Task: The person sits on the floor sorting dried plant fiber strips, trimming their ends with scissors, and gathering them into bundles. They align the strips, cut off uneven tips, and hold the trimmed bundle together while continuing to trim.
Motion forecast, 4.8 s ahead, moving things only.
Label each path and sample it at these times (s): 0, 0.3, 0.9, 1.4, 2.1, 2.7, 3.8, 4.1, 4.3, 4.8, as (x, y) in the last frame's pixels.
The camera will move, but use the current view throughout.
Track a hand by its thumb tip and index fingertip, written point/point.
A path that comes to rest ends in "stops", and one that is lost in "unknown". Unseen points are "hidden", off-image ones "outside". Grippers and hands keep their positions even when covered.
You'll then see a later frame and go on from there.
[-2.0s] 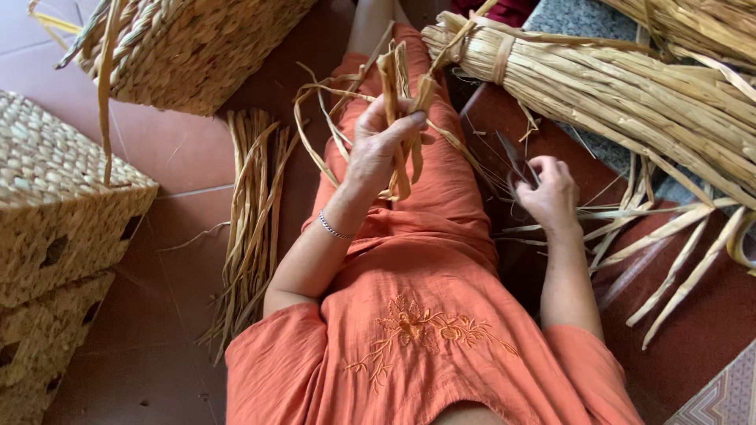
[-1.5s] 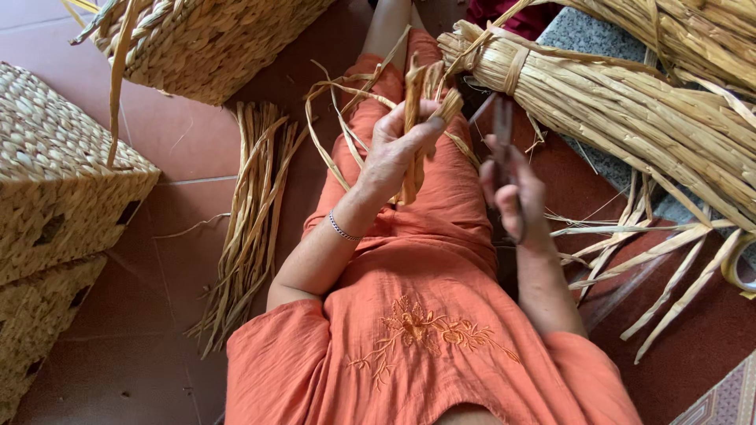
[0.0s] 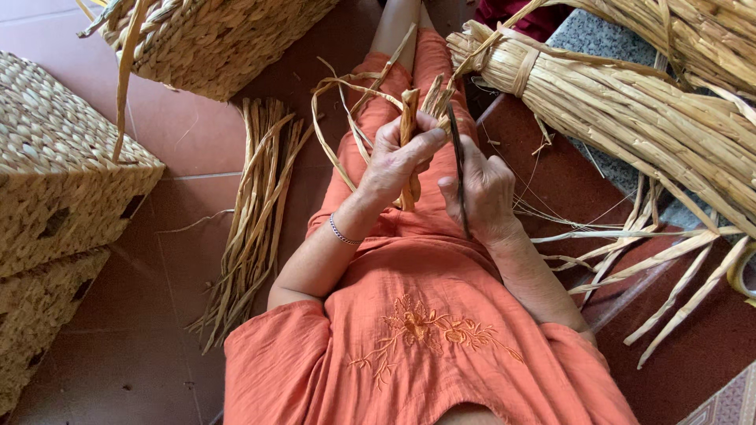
large dark metal scissors: (458, 165) (500, 142) (449, 157) (455, 156) (452, 154) (481, 150) (523, 116) (515, 109) (506, 108) (496, 103)
handful of loose dried fiber strips: (409, 136) (411, 141) (391, 142) (397, 145) (393, 136) (407, 136) (450, 124) (452, 104) (440, 101) (408, 84)
left hand: (437, 134)/(438, 134) (445, 166)/(432, 128) (421, 158)/(412, 131) (427, 161)/(422, 142) (421, 128)/(426, 131) (435, 132)/(442, 132) (470, 123)/(480, 104) (468, 115)/(471, 105) (463, 102)/(464, 104) (437, 76)/(436, 82)
right hand: (438, 176)/(457, 129) (490, 161)/(482, 127) (444, 180)/(436, 134) (447, 179)/(444, 135) (443, 180)/(443, 127) (483, 156)/(457, 134) (498, 110)/(502, 94) (491, 102)/(492, 93) (483, 101)/(486, 89) (486, 122)/(474, 78)

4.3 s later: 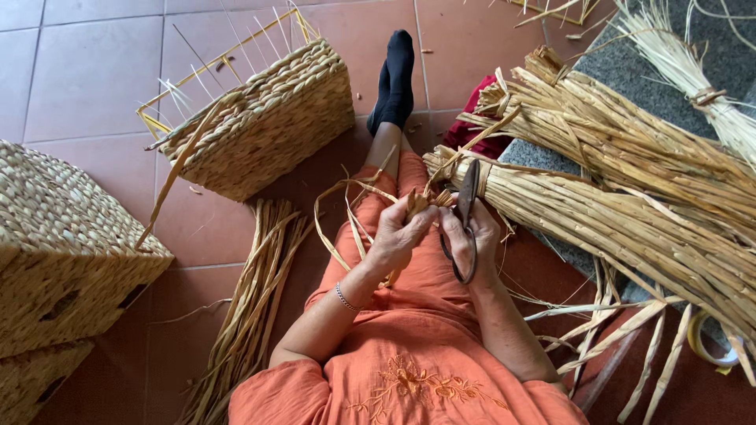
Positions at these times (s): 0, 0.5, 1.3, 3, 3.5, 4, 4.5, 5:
large dark metal scissors: (464, 215) (455, 212) (439, 233) (433, 224) (394, 214) (410, 210) (412, 222) (398, 241)
handful of loose dried fiber strips: (413, 210) (387, 198) (388, 208) hidden hidden outside (245, 267) (248, 269)
left hand: (432, 210)/(433, 212) (409, 192)/(409, 196) (422, 205)/(422, 204) unknown
right hand: (446, 210)/(447, 201) (447, 225)/(438, 193) (427, 242)/(430, 205) (449, 206)/(420, 217) (401, 208)/(382, 212) (411, 205)/(397, 208) (411, 225)/(402, 224) (395, 249)/(385, 245)

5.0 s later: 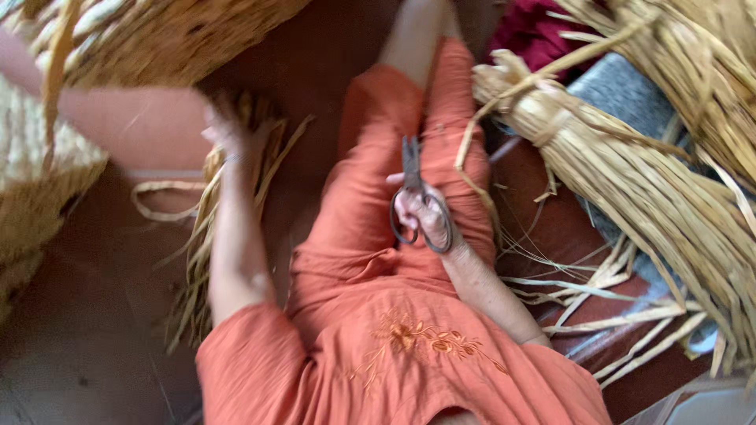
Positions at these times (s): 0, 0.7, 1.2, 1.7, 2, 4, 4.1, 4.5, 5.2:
large dark metal scissors: (413, 189) (488, 219) (481, 231) stops
tied bundle of darker golden fiber strips: (691, 65) (691, 65) (691, 65) (736, 101) outside hidden hidden hidden outside
left hand: (282, 112)/(212, 68) (459, 129)/(472, 98) (507, 224)/(527, 202) (475, 197)/(491, 171) (492, 135)/(493, 86) (531, 312)/(596, 299) (523, 304)/(577, 300) (503, 226)/(518, 228) (427, 171)/(431, 171)
right hand: (407, 194)/(394, 179) (470, 225)/(494, 203) (544, 215)/(541, 214) unknown

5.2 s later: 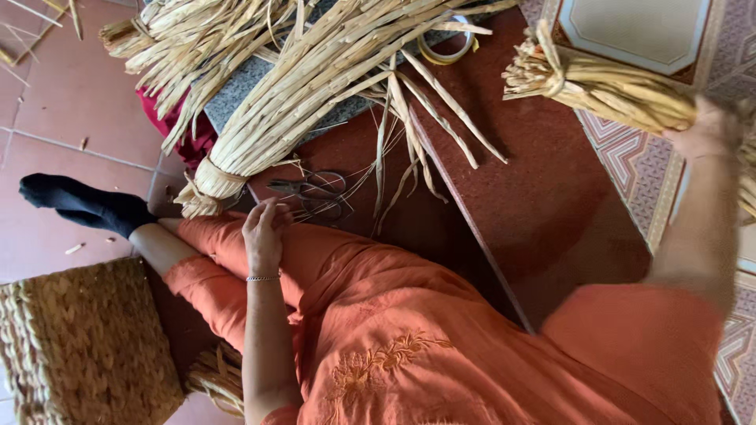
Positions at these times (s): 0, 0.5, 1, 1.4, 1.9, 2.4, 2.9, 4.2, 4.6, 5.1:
large dark metal scissors: (310, 191) (310, 191) (310, 191) (310, 191) (310, 191) (310, 191) (310, 191) (310, 191) (317, 175) (324, 160)
tied bundle of darker golden fiber strips: (656, 103) (491, 55) stops
tied bundle of pale fiber strips: (307, 80) (307, 80) (307, 80) (275, 51) (294, 124) (269, 203) (284, 266) (233, 283) (244, 281) (221, 280)
left hand: (270, 200)/(274, 196) (273, 190)/(275, 185) (279, 175)/(282, 166) (247, 171)/(238, 159) (206, 233)/(202, 208) (200, 396)/(190, 359) outside/(264, 416) (274, 254)/(226, 234) (271, 253)/(250, 239) (246, 260)/(236, 251)
right hand: (655, 125)/(685, 86) (497, 87)/outside (303, 130)/(223, 74) (282, 60)/(243, 58) (300, 273)/(273, 231) (351, 118)/(298, 114) (302, 185)/(285, 188) (225, 260)/(209, 244) (315, 142)/(307, 139) (348, 173)/(340, 159)

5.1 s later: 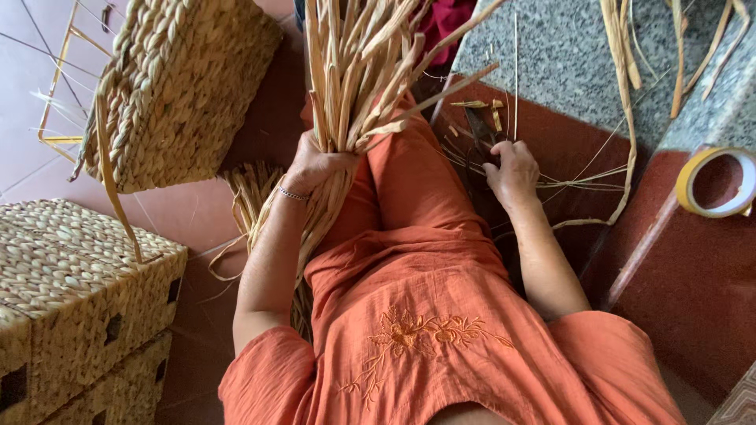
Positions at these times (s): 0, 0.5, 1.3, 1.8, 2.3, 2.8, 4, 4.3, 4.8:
large dark metal scissors: (484, 136) (529, 150) (527, 78) (531, 84) (469, 118) (470, 114) (540, 69) (538, 60) (562, 51)
tied bundle of pale fiber strips: (331, 159) (325, 155) (328, 169) (327, 171) (328, 173) (330, 172) (340, 173) (339, 173) (345, 168)
left hand: (356, 157)/(355, 140) (355, 155)/(355, 138) (356, 170)/(354, 157) (350, 174)/(351, 155) (357, 174)/(354, 155) (362, 174)/(359, 154) (370, 163)/(357, 146) (368, 163)/(359, 145) (371, 162)/(363, 139)
right hand: (487, 166)/(496, 150) (513, 131)/(533, 114) (519, 97)/(519, 48) (522, 90)/(502, 76) (451, 124)/(458, 81) (452, 119)/(458, 75) (520, 88)/(536, 26) (514, 86)/(528, 58) (545, 73)/(554, 29)

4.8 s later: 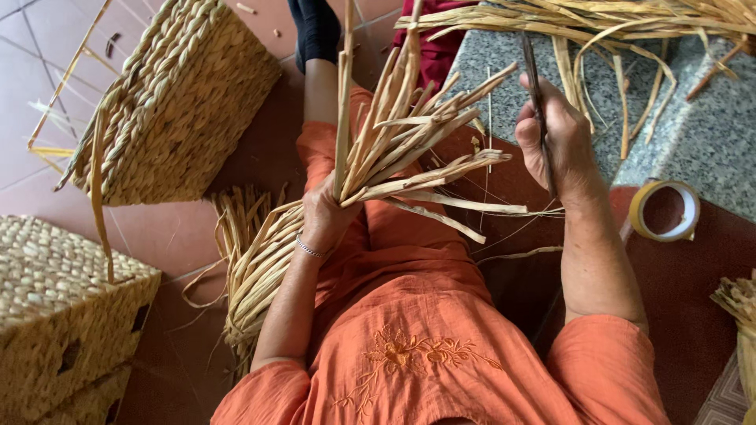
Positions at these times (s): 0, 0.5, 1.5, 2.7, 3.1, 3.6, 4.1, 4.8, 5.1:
large dark metal scissors: (536, 104) (498, 94) (520, 34) (617, 82) (486, 132) (473, 119) (461, 138) (446, 112) (439, 143)
tied bundle of pale fiber strips: (337, 198) (340, 197) (352, 198) (318, 161) (312, 157) (311, 160) (293, 165) (296, 172) (299, 174)
left hand: (362, 194)/(356, 172) (365, 189)/(357, 165) (370, 194)/(360, 167) (337, 170)/(338, 146) (326, 167)/(327, 122) (325, 169)/(327, 125) (301, 170)/(307, 129) (298, 180)/(313, 141) (303, 177)/(311, 140)
right hand: (523, 121)/(528, 86) (472, 149)/(509, 58) (506, 65)/outside (660, 112)/(577, 81) (474, 144)/(472, 115) (462, 127)/(461, 108) (465, 145)/(436, 128) (445, 112)/(428, 116) (431, 140)/(418, 135)

